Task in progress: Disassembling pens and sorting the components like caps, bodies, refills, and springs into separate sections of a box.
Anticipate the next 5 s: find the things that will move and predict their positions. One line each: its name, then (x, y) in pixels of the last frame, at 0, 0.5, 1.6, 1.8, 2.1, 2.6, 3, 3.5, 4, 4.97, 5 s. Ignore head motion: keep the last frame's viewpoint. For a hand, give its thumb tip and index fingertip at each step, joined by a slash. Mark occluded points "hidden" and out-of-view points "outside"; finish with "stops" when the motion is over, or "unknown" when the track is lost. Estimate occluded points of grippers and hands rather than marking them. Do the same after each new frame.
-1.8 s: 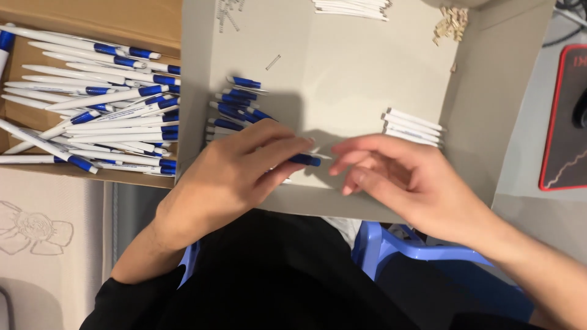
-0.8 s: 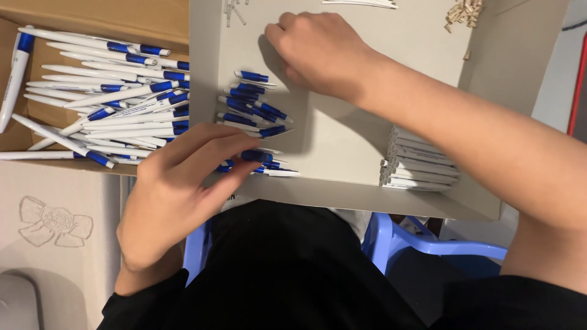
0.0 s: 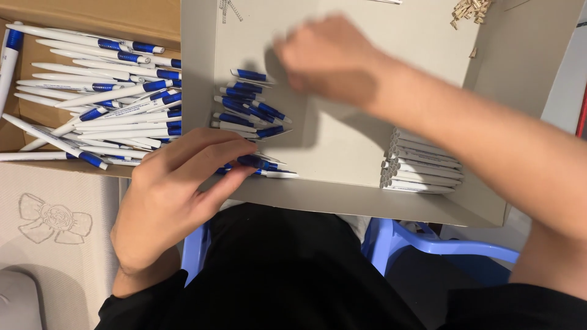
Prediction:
blue pen cap with white clip: (256, 161) (250, 160) (341, 175) (341, 176) (337, 178) (283, 152) (250, 126) hidden hidden hidden hidden
small beige clicker piece: hidden hidden hidden hidden hidden (350, 173) (364, 172) hidden hidden hidden hidden
left hand: (251, 165)/(251, 148) (248, 162)/(248, 146) (335, 178)/(344, 179) (333, 178)/(342, 182) (325, 185)/(326, 178) (252, 149)/(274, 142) (216, 122)/(232, 123) (179, 132)/(200, 159) (218, 153)/(210, 151) (147, 84)/(148, 68) (148, 84)/(151, 67)
right hand: (303, 61)/(301, 57) (315, 28)/(341, 61) (350, 181)/(325, 170) (348, 184)/(324, 170) (350, 186)/(327, 173) (354, 180)/(345, 176) (371, 176)/(366, 172) (497, 28)/(486, 32) (502, 35)/(487, 29) (394, 184)/(388, 188) (393, 183)/(387, 187)

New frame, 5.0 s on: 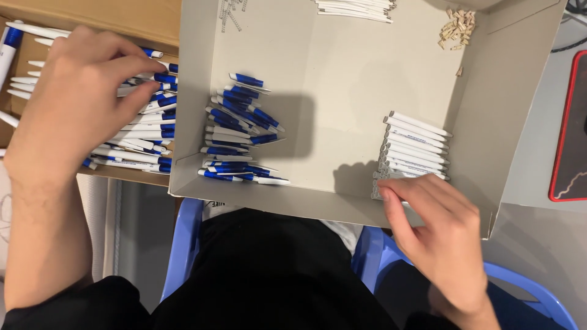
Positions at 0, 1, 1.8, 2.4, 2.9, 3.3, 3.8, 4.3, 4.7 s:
white pen barrel: hidden hidden (356, 156) (361, 152) (355, 155) (357, 163) (361, 166) (361, 168) (362, 159)
blue pen cap with white clip: hidden hidden (303, 155) (305, 140) (302, 144) (305, 158) (311, 162) (311, 162) (309, 148)
right hand: (387, 187)/(381, 191) (404, 173)/(392, 178) (372, 160)/(364, 149) (367, 160)/(364, 145) (374, 157)/(361, 159) (380, 162)/(364, 166) (385, 164)/(370, 177) (383, 167)/(368, 175) (382, 163)/(369, 172)

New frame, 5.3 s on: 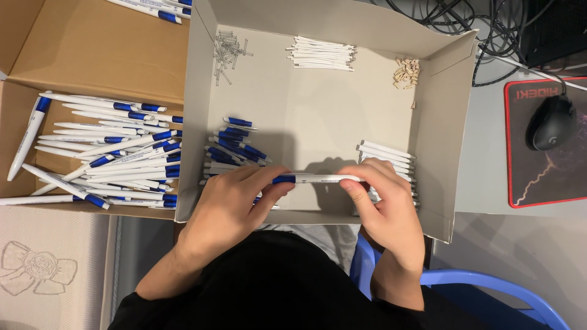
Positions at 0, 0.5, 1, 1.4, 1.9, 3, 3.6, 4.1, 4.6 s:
left hand: (288, 186)/(290, 174) (288, 188)/(286, 180) (286, 186)/(292, 178) (280, 185)/(289, 173) (279, 183)/(288, 170) (275, 180)/(288, 169) stops
right hand: (344, 179)/(335, 178) (344, 178)/(336, 176) (345, 177)/(336, 173) (357, 169)/(350, 197) (344, 176)/(347, 182) (348, 174)/(341, 178) (341, 179)/(340, 176) (341, 180)/(339, 179) (342, 179)/(339, 182)

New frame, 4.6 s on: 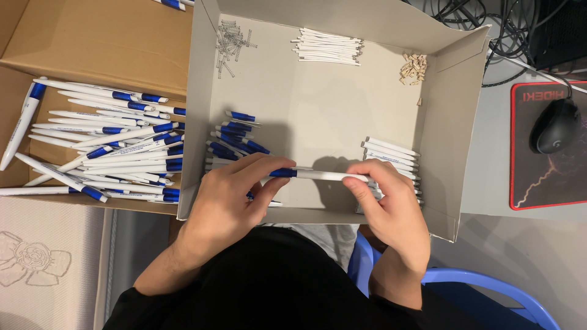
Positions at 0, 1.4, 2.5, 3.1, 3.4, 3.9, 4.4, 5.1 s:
white pen barrel: (332, 176) (334, 177) (339, 174) (342, 172) (340, 176) (337, 176) (335, 182) (337, 191)
blue pen cap with white clip: (283, 172) (285, 174) (283, 172) (279, 177) (282, 181) (284, 185) (282, 180) (285, 195)
thin white ink refill: hidden hidden (305, 170) (304, 163) (301, 167) (299, 169) (297, 177) (301, 195)
left hand: (281, 176)/(294, 166) (282, 177)/(293, 169) (279, 179)/(291, 166) (277, 183)/(288, 170) (278, 186)/(291, 173) (280, 188)/(285, 178) (280, 183)/(287, 170) (287, 203)/(291, 194)
right hand: (349, 178)/(345, 181) (344, 181)/(340, 174) (348, 179)/(342, 173) (352, 180)/(346, 175) (348, 181)/(342, 177) (344, 183)/(339, 178) (343, 187)/(339, 180) (348, 195)/(346, 186)

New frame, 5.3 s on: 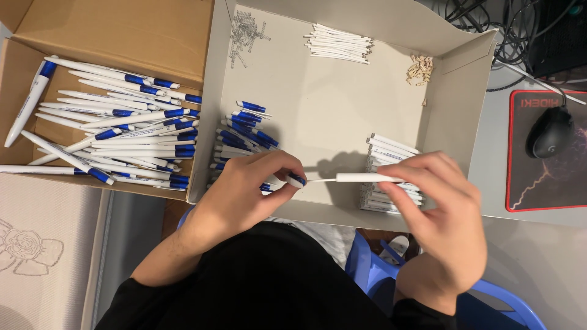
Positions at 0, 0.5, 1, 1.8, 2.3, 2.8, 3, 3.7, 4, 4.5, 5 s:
white pen barrel: (369, 178) (410, 181) (409, 177) (396, 206) (397, 213) hidden hidden hidden hidden hidden hidden
blue pen cap with white clip: (295, 180) (294, 176) (289, 167) (290, 166) (294, 176) (294, 185) (284, 178) (297, 151) (288, 154) (254, 160) (250, 166)
thin white ink refill: (323, 181) (341, 179) (342, 164) (347, 166) (366, 184) (347, 189) (343, 184) (347, 158) (332, 138) (330, 55) (327, 73)
small metal spring: hidden (368, 178) (376, 160) (374, 164) (395, 187) (378, 195) (382, 190) hidden hidden hidden hidden
left hand: (294, 187)/(301, 179) (294, 182)/(299, 177) (297, 172)/(296, 167) (298, 171)/(297, 166) (296, 176)/(305, 174) (290, 181)/(303, 182) (282, 176)/(294, 172) (292, 148)/(305, 147) (283, 154)/(297, 145) (259, 165)/(261, 155) (251, 165)/(256, 162)
right hand: (381, 182)/(380, 173) (421, 185)/(422, 179) (428, 186)/(426, 180) (404, 209)/(410, 203) (425, 183)/(403, 185) (385, 192)/(378, 203) (390, 193)/(387, 193) (367, 183)/(369, 177) (357, 152)/(361, 147) (363, 49)/(373, 61) (321, 69)/(318, 73)

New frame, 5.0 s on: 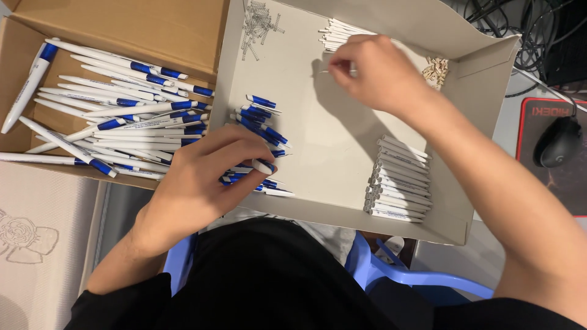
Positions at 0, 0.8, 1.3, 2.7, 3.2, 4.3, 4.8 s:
blue pen cap with white clip: (264, 167) (262, 164) (300, 176) (360, 196) (360, 192) hidden hidden
thin white ink refill: (343, 72) (332, 71) (356, 62) stops
left hand: (265, 166)/(271, 164) (263, 164)/(271, 156) (293, 184)/(293, 169) (354, 202)/(365, 189) (349, 194)/(358, 187) (242, 156)/(227, 176) (237, 168)/(231, 172)
right hand: (336, 68)/(332, 71) (346, 75)/(355, 85) (357, 161)/(330, 151) (363, 168)/(337, 177) (361, 176)/(332, 177) (424, 94)/(427, 109) (442, 72)/(451, 81)

